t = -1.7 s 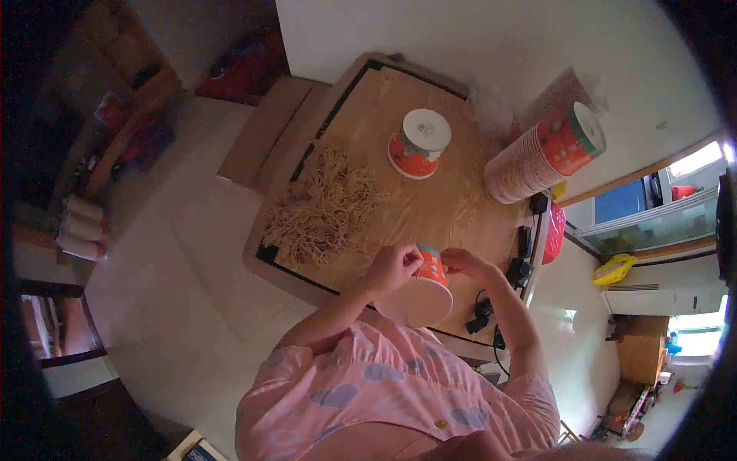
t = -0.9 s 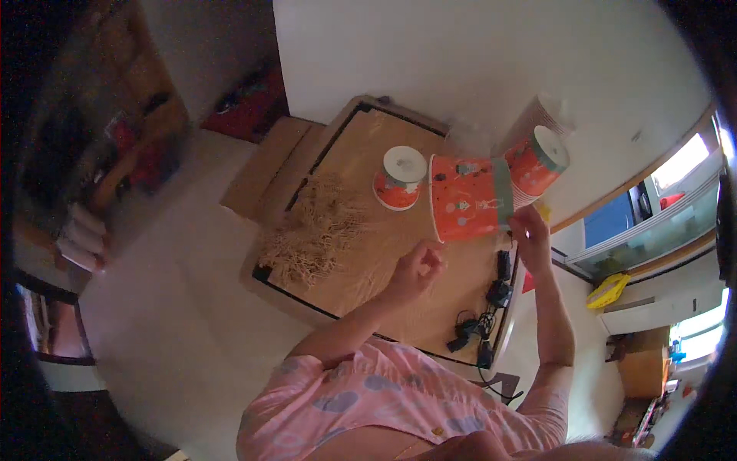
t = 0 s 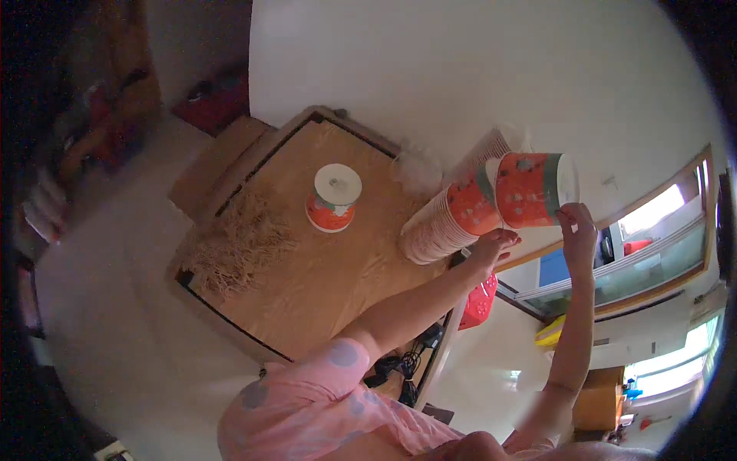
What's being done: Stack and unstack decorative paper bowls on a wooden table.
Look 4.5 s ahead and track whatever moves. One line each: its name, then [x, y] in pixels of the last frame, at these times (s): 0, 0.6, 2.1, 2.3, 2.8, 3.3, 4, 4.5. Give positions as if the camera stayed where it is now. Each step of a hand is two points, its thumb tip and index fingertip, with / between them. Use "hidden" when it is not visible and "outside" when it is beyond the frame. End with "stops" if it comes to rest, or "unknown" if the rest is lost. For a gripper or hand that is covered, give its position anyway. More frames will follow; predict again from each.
orange paper bowl with green band: [534, 189] [508, 181] [487, 192] stops
left hand: [513, 239]/[514, 239] [492, 230]/[493, 228] [473, 238]/[475, 238] [464, 238]/[466, 239] [421, 267]/[421, 266] [338, 248]/[339, 251] [300, 202]/[299, 204] [301, 206]/[299, 209]
right hand: [565, 217]/[565, 211] [543, 197]/[543, 193] [515, 201]/[514, 193] [513, 203]/[513, 193] [508, 206]/[510, 195] [393, 220]/[392, 215] [353, 226]/[351, 224] [355, 225]/[354, 223]

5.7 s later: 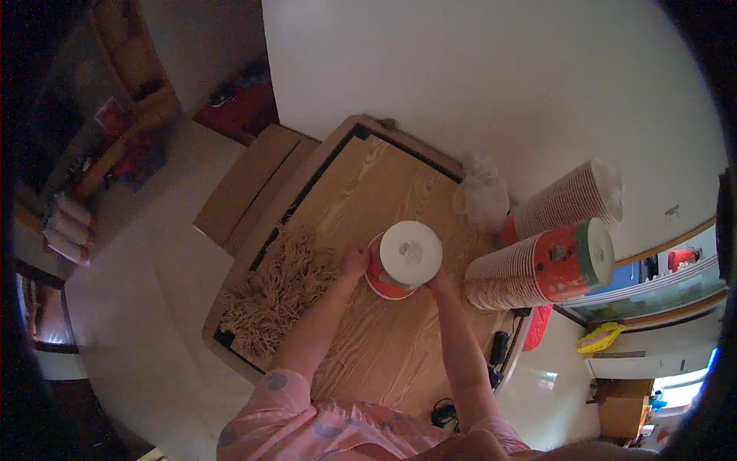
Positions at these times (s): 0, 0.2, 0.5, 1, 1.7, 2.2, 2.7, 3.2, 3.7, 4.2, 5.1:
orange paper bowl with green band: [404, 259] [406, 264] [408, 256] [425, 264] [437, 313] [432, 316] [417, 346] [420, 346] [419, 348] [404, 381] [404, 381]
orange paper bowl with green band: hidden hidden hidden [383, 274] [395, 304] [371, 252] [388, 235] [392, 247] stops
left hand: [364, 249]/[360, 252] [370, 253]/[365, 255] [370, 252]/[364, 253] [383, 270]/[386, 268] [410, 303]/[405, 289] [326, 244]/[340, 234] [344, 232]/[353, 228] [335, 303]/[334, 294] [291, 370]/[292, 367] [335, 440]/[337, 440] [274, 397]/[270, 396]
right hand: [424, 262]/[421, 259] [427, 269]/[425, 264] [430, 266]/[428, 261] [444, 276]/[445, 271] [422, 288]/[430, 275] [464, 304]/[466, 292] [451, 326]/[450, 314] [451, 332]/[460, 317] [448, 332]/[464, 312] [409, 397]/[397, 382] [392, 418]/[380, 407]

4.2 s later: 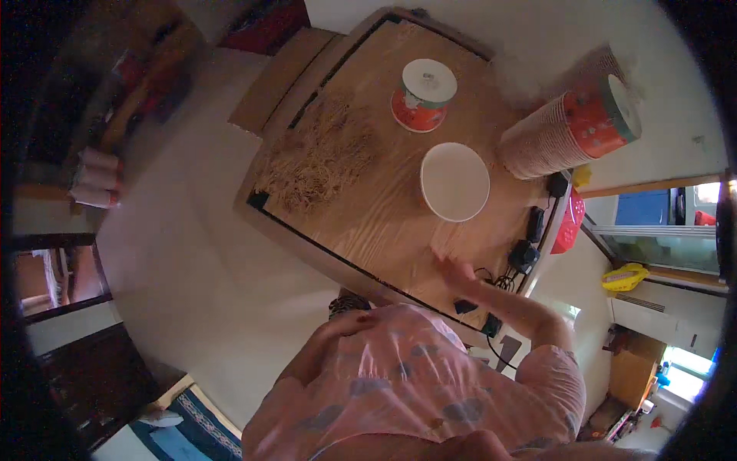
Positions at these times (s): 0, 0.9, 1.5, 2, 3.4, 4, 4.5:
left hand: [368, 317]/[369, 319] [306, 270]/[303, 270] [369, 241]/[372, 236] [328, 218]/[329, 216] [384, 212]/[385, 199] [375, 200]/[374, 208] [382, 190]/[382, 198]
right hand: [444, 268]/[433, 250] [427, 291]/[416, 280] [387, 232]/[386, 229] [555, 274]/[562, 229] [399, 206]/[395, 210] [385, 210]/[388, 204] [394, 199]/[395, 200]

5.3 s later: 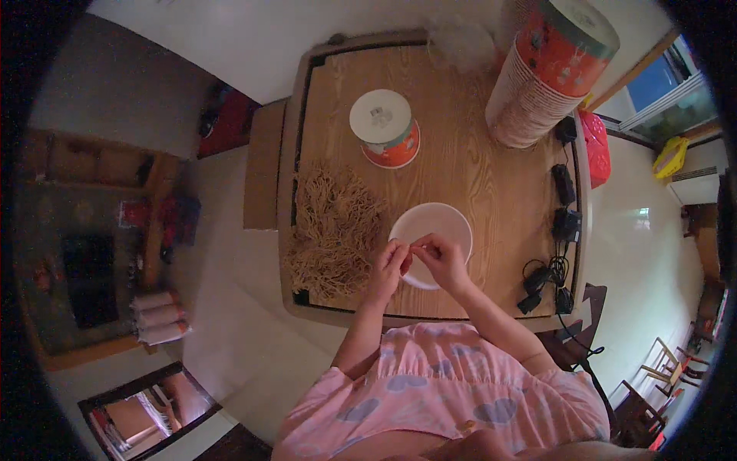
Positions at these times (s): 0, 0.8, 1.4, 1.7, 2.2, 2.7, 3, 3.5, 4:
orange paper bowl with green band: [431, 243] [437, 245] [439, 245] [439, 246] [441, 253] [432, 260] [432, 267] [435, 289] [435, 290]
piece of tan twine: [410, 248] [404, 237] [405, 237] [405, 237] [408, 243] [390, 281] [406, 262] [432, 232] [437, 226]
left hand: [403, 245]/[407, 258] [399, 236]/[397, 229] [394, 236]/[399, 226] [394, 238]/[400, 229] [399, 245]/[403, 238] [382, 240]/[382, 237] [399, 236]/[399, 234] [440, 236]/[439, 237] [437, 238]/[432, 242]
right hand: [416, 251]/[417, 248] [415, 232]/[411, 236] [414, 233]/[410, 236] [411, 234]/[409, 237] [415, 240]/[413, 242] [396, 330]/[386, 320] [399, 244]/[404, 239] [435, 226]/[438, 226] [431, 206]/[447, 222]

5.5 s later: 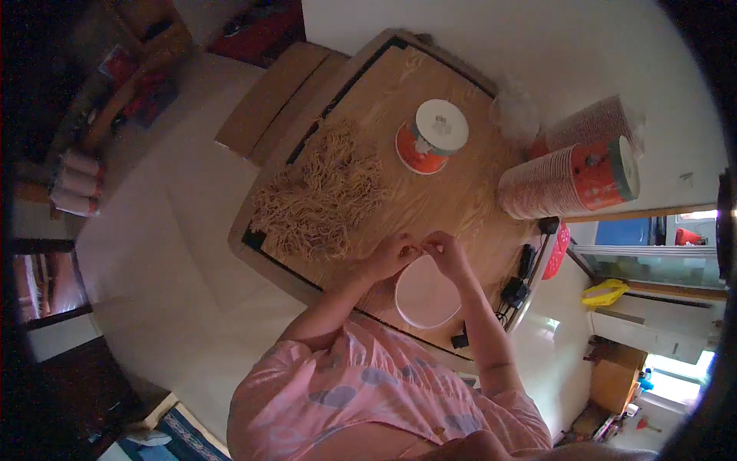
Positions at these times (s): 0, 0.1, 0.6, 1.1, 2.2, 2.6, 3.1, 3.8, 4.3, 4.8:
left hand: [416, 252]/[420, 246] [417, 251]/[418, 249] [411, 243]/[413, 246] [410, 244]/[412, 244] [415, 250]/[410, 244] [405, 246]/[404, 243] [402, 244]/[402, 240] [404, 248]/[405, 245] [403, 247]/[404, 233] [403, 244]/[402, 240]

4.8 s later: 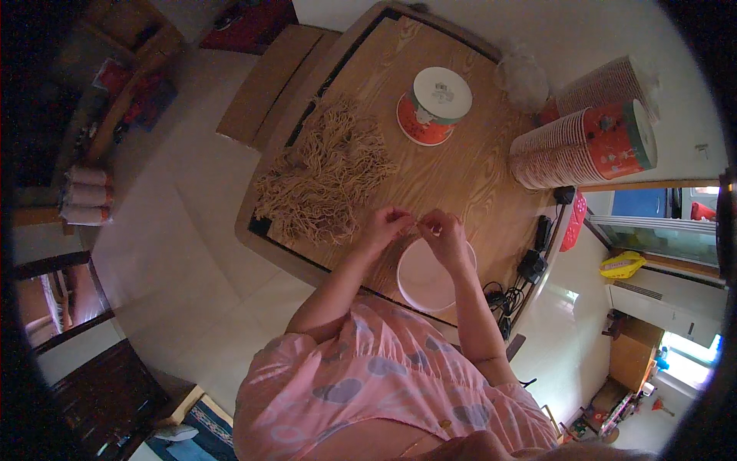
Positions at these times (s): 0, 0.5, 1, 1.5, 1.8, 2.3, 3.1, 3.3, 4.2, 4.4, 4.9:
orange paper bowl with green band: [435, 271] [435, 271] [435, 271] [435, 271] [433, 267] [434, 267] [419, 281] [420, 281] [418, 281] [420, 287] [417, 289]
piece of tan twine: [417, 224] [417, 224] [414, 219] [413, 216] [415, 214] [424, 212] [426, 229] [425, 233] [425, 236] [425, 245] hidden
left hand: [412, 221]/[411, 217] [409, 222]/[409, 218] [410, 219]/[410, 214] [408, 213]/[407, 212] [412, 207]/[410, 204] [422, 203]/[419, 199] [420, 220]/[419, 219] [420, 227]/[419, 222] [422, 240]/[424, 234] [421, 244]/[420, 242] [424, 256]/[425, 252]
right hand: [421, 226]/[426, 224] [422, 227]/[426, 224] [421, 221]/[424, 222] [420, 222]/[421, 222] [423, 217]/[425, 218] [430, 207]/[430, 212] [430, 230]/[430, 235] [431, 235]/[431, 239] [430, 240]/[429, 242] [432, 245]/[431, 247] [430, 262]/[428, 261]

